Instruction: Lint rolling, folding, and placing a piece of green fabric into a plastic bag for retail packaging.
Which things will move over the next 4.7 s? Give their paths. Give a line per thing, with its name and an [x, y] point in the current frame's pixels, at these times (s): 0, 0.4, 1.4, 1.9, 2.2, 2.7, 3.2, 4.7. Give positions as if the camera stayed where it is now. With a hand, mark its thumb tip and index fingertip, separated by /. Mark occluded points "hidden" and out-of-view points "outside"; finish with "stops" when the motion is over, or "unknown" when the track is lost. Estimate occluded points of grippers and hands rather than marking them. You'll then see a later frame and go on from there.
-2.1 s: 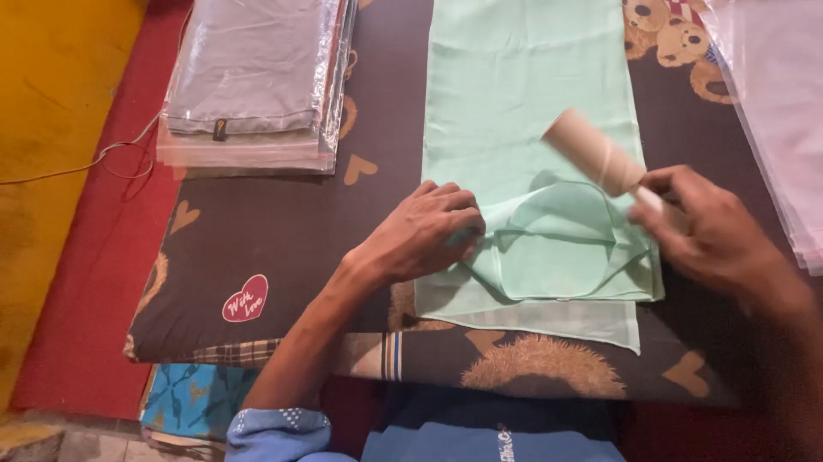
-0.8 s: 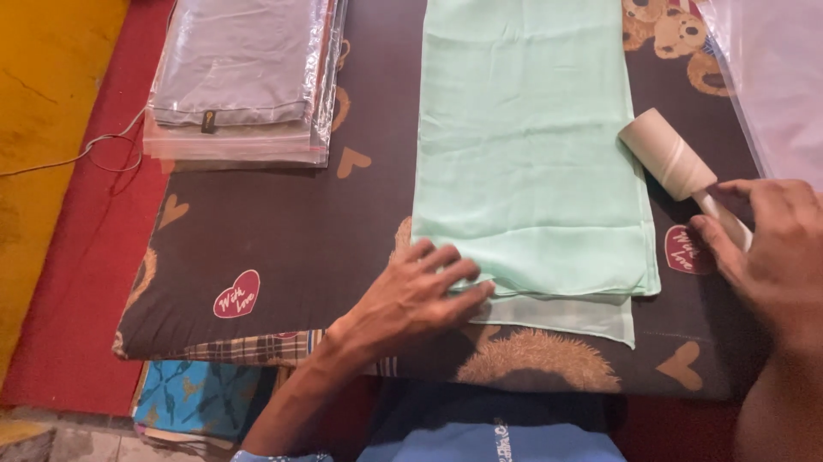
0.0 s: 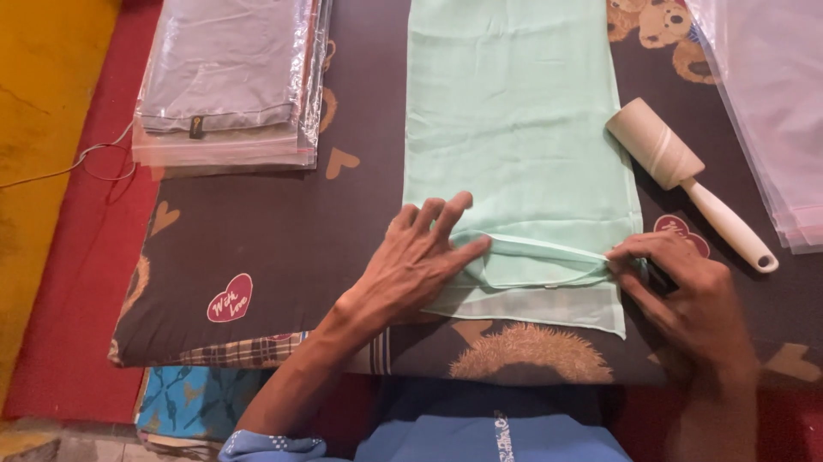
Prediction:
mint green fabric: [514, 157] [514, 158] [516, 165] [516, 163] [516, 161] [518, 149] [519, 113] [514, 103]
lint roller with white handle: [676, 167] [676, 167] [676, 167] [676, 167] [676, 167] [676, 167] [676, 167] [622, 163]
left hand: [454, 249]/[483, 238] [451, 255]/[468, 246] [462, 267]/[475, 267] [464, 281]/[425, 275] [456, 290]/[411, 289] [420, 279]/[435, 264] [446, 144]/[428, 151] [443, 182]/[446, 151]
right hand: [618, 273]/[614, 257] [620, 268]/[615, 255] [620, 266]/[617, 256] [622, 268]/[616, 257] [610, 293]/[616, 277] [612, 292]/[598, 270] [610, 178]/[625, 113] [637, 211]/[644, 191]

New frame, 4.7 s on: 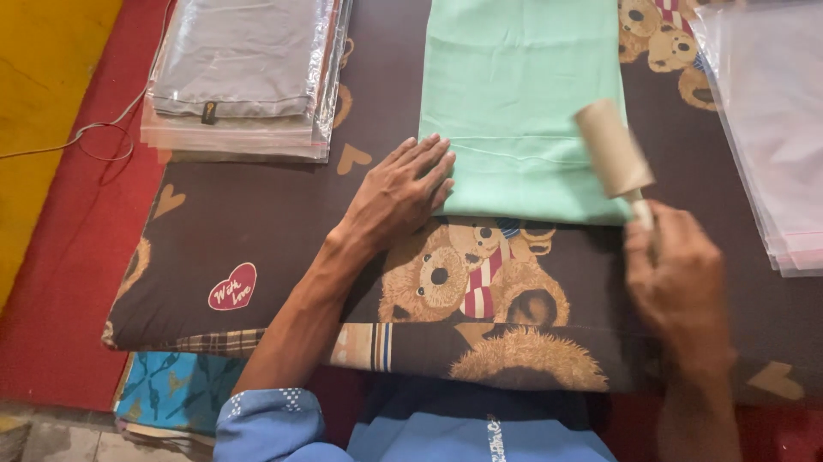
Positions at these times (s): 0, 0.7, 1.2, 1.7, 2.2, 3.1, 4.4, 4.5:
lint roller with white handle: [625, 177] [651, 189] [508, 211] [567, 199] [541, 202] [493, 222] [631, 202] [622, 189]
left hand: [451, 185]/[455, 155] [442, 191]/[449, 147] [436, 189]/[444, 143] [435, 194]/[444, 143] [436, 192]/[444, 142] [431, 195]/[442, 140] [430, 189]/[441, 141] [430, 187]/[441, 140]
right hand: [636, 225]/[643, 206] [638, 234]/[657, 219] [527, 276]/[527, 236] [570, 249]/[580, 224] [548, 259]/[551, 235] [512, 289]/[501, 249] [631, 249]/[643, 217] [618, 244]/[624, 212]

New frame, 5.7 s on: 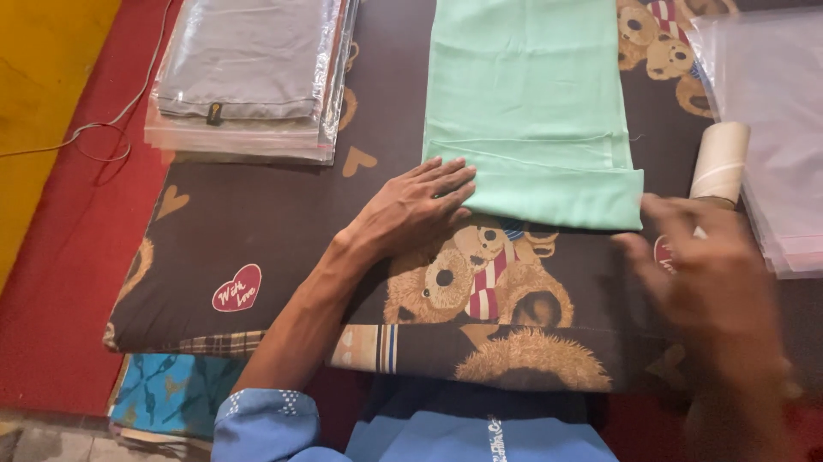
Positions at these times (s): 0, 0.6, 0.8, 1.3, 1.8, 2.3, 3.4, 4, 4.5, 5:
mint green fabric: [527, 115] [535, 111] [533, 115] [519, 250] [519, 190] [524, 183] [522, 183] [518, 184] [520, 186] [532, 186]
lint roller with white handle: [715, 190] [715, 190] [715, 190] [715, 190] [715, 190] [715, 190] [525, 279] [561, 211] [662, 190] [491, 172]
left hand: [467, 212]/[473, 188] [443, 207]/[466, 182] [438, 223]/[462, 192] [403, 383]/[394, 378] [428, 112]/[398, 132] [433, 117]/[421, 119] [473, 176]/[462, 125] [455, 158]/[453, 115] stops
right hand: [624, 244]/[646, 200] [619, 218]/[588, 179] [630, 227]/[587, 185] [636, 438]/[582, 358] [609, 148]/[603, 127] [606, 131]/[610, 102] [533, 356]/[525, 302] [567, 296]/[563, 237] [643, 244]/[659, 205] [520, 248]/[510, 202]

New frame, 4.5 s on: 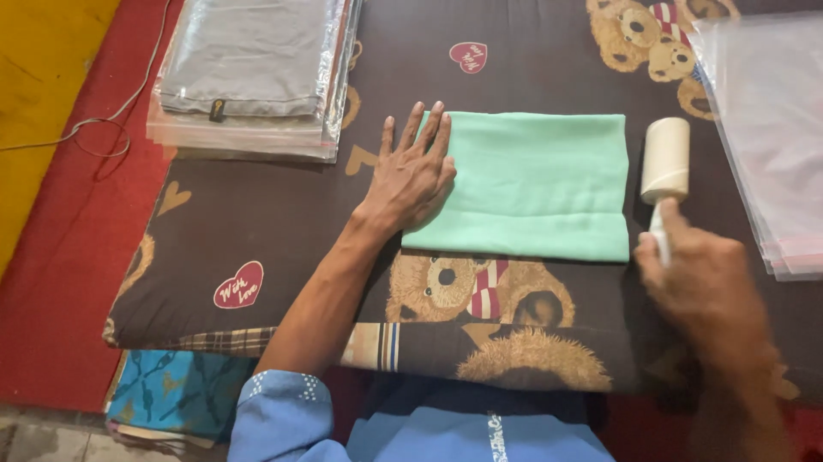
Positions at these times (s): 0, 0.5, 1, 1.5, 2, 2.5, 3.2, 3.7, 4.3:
lint roller with white handle: [665, 186] [495, 169] [660, 139] [642, 74] [493, 210] [507, 177] [534, 128] [534, 124] [591, 105]
left hand: [450, 161]/[448, 115] [451, 159]/[450, 116] [448, 156]/[450, 114] [428, 137]/[434, 106] [423, 134]/[440, 121] [420, 128]/[426, 102] [423, 130]/[422, 117] [410, 135]/[421, 117] [424, 138]/[432, 116]
right hand: [642, 242]/[657, 204] [520, 246]/[510, 201] [639, 200]/[663, 166] [660, 111]/[672, 93] [539, 238]/[508, 201] [544, 202]/[522, 174] [548, 172]/[543, 136] [552, 170]/[537, 132] [605, 153]/[599, 117]

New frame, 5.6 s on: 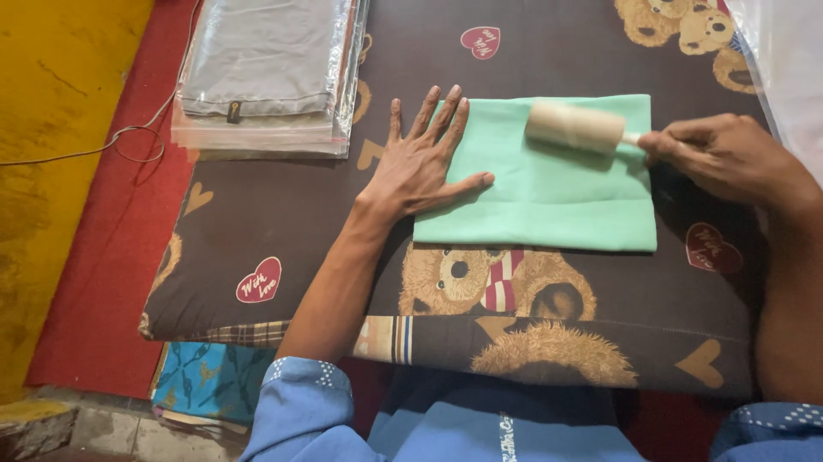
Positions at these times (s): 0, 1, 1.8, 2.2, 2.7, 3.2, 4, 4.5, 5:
lint roller with white handle: [610, 133] [659, 91] [695, 91] [687, 94] [677, 93] [632, 98] [571, 126] [592, 98] [625, 97]
left hand: [491, 178]/[467, 98] [489, 177]/[467, 99] [490, 177]/[467, 99] [490, 177]/[467, 99] [490, 177]/[467, 98] [490, 179]/[467, 101] [455, 145]/[450, 99] [437, 133]/[431, 96] [454, 147]/[457, 103]
right hand: [647, 144]/[650, 167] [694, 103]/[698, 143] [728, 100]/[727, 139] [719, 104]/[716, 140] [713, 100]/[710, 137] [671, 118]/[663, 154] [621, 163]/[613, 163] [624, 138]/[619, 133] [654, 137]/[662, 142]

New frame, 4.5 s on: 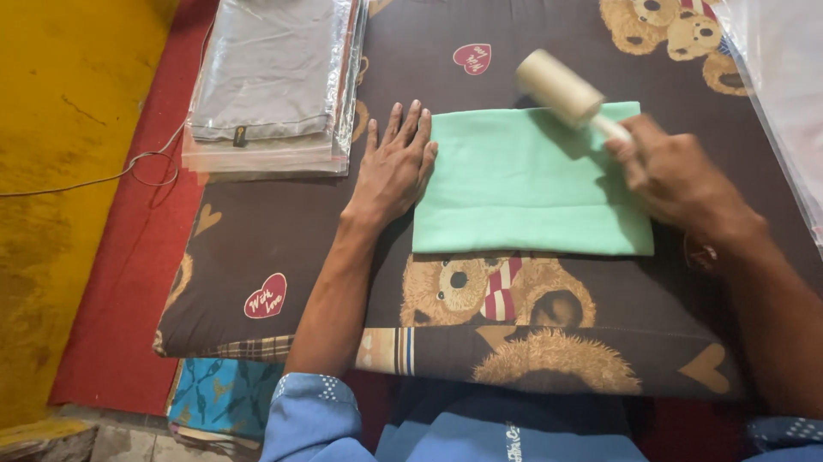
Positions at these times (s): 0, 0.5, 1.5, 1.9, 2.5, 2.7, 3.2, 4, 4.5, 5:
lint roller with white handle: [583, 108] [616, 105] [675, 137] [704, 136] [711, 164] [727, 99] [498, 161] [521, 136] [553, 114] [582, 130]
left hand: [433, 147]/[428, 111] [450, 160]/[452, 118] [465, 243]/[455, 121] [463, 245]/[453, 121] [467, 246]/[454, 124] [463, 245]/[452, 122] [425, 144]/[430, 112] [425, 141]/[429, 115] [425, 146]/[423, 117] [444, 158]/[442, 127]
right hand: [616, 145]/[611, 140] [646, 143]/[655, 147] [714, 126]/[718, 160] [748, 120]/[763, 158] [753, 136]/[759, 157] [772, 93]/[786, 122] [547, 194]/[535, 169] [566, 182]/[554, 163] [584, 153]/[587, 141] [600, 176]/[620, 172]

